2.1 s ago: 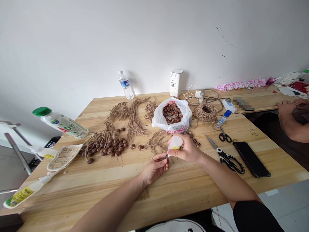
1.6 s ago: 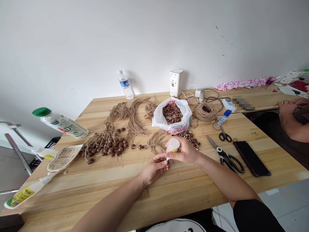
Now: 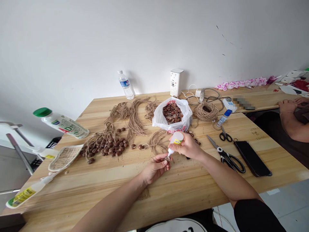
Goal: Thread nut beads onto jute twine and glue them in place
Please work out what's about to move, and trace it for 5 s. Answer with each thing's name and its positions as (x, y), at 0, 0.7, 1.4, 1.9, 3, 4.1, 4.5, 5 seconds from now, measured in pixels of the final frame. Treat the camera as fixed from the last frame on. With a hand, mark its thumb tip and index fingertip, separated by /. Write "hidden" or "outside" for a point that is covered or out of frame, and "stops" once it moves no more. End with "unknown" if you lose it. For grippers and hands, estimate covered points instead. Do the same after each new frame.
small white glue bottle with yellow label: (175, 141) (174, 142) (174, 141) (176, 140) (176, 139) (208, 127) (203, 132) (201, 133)
brown nut bead: (168, 159) (168, 159) (168, 160) (168, 160) (167, 159) (144, 150) (136, 150) (143, 151)
left hand: (168, 163)/(168, 156) (168, 163)/(170, 157) (169, 164)/(171, 155) (168, 163)/(169, 153) (167, 163)/(168, 156) (143, 154)/(143, 149) (135, 151)/(135, 149) (144, 154)/(144, 151)
right hand: (168, 148)/(171, 142) (167, 150)/(170, 143) (167, 146)/(170, 142) (169, 146)/(171, 141) (169, 144)/(172, 141) (204, 127)/(207, 124) (203, 134)/(209, 126) (158, 160)/(159, 155)

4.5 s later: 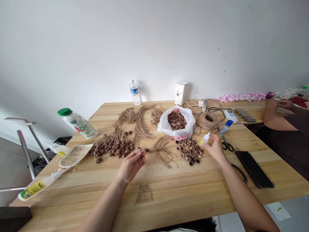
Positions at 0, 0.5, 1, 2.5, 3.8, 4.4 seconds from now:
brown nut bead: (142, 153) (149, 154) (152, 157) (152, 159) (156, 163) (156, 163)
short piece of jute twine: hidden hidden (160, 158) (156, 161) (157, 165) (157, 165)
left hand: (142, 153)/(141, 152) (150, 157)/(150, 154) (153, 159)/(153, 156) (151, 160)/(152, 157) (156, 164)/(157, 161) (156, 164)/(158, 161)
right hand: (205, 142)/(211, 135) (161, 165)/(163, 160) (164, 163)/(163, 164) (159, 167)/(158, 168) (158, 161)/(157, 160) (158, 161)/(156, 160)

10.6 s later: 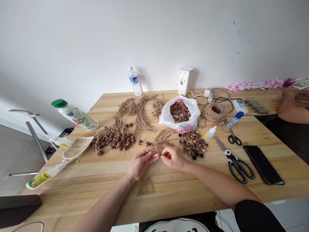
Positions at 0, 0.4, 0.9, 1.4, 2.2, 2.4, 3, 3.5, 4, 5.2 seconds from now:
brown nut bead: (153, 151) (155, 153) (156, 153) (156, 154) (156, 154) (156, 155) stops
left hand: (153, 153)/(153, 149) (154, 153)/(155, 150) (154, 153)/(156, 150) (154, 154)/(155, 150) (155, 154)/(156, 151) (156, 156)/(158, 151) (158, 158)/(157, 153) stops
right hand: (163, 158)/(164, 159) (161, 159)/(161, 158) (159, 159)/(159, 155) (158, 162)/(161, 157) (160, 159)/(157, 154) (161, 158)/(156, 154) (159, 158)/(158, 154) (160, 158)/(157, 156) (161, 158)/(157, 155) (160, 159)/(160, 155)

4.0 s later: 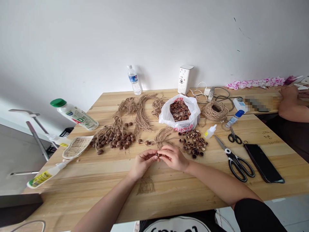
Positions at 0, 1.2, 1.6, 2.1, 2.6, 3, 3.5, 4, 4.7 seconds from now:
right hand: (161, 156)/(157, 154) (160, 158)/(160, 154) (160, 159)/(161, 155) (161, 158)/(160, 157) (161, 158)/(160, 157) (162, 157)/(162, 158) (162, 157)/(162, 157) (161, 157)/(161, 157) (157, 159)/(158, 154)

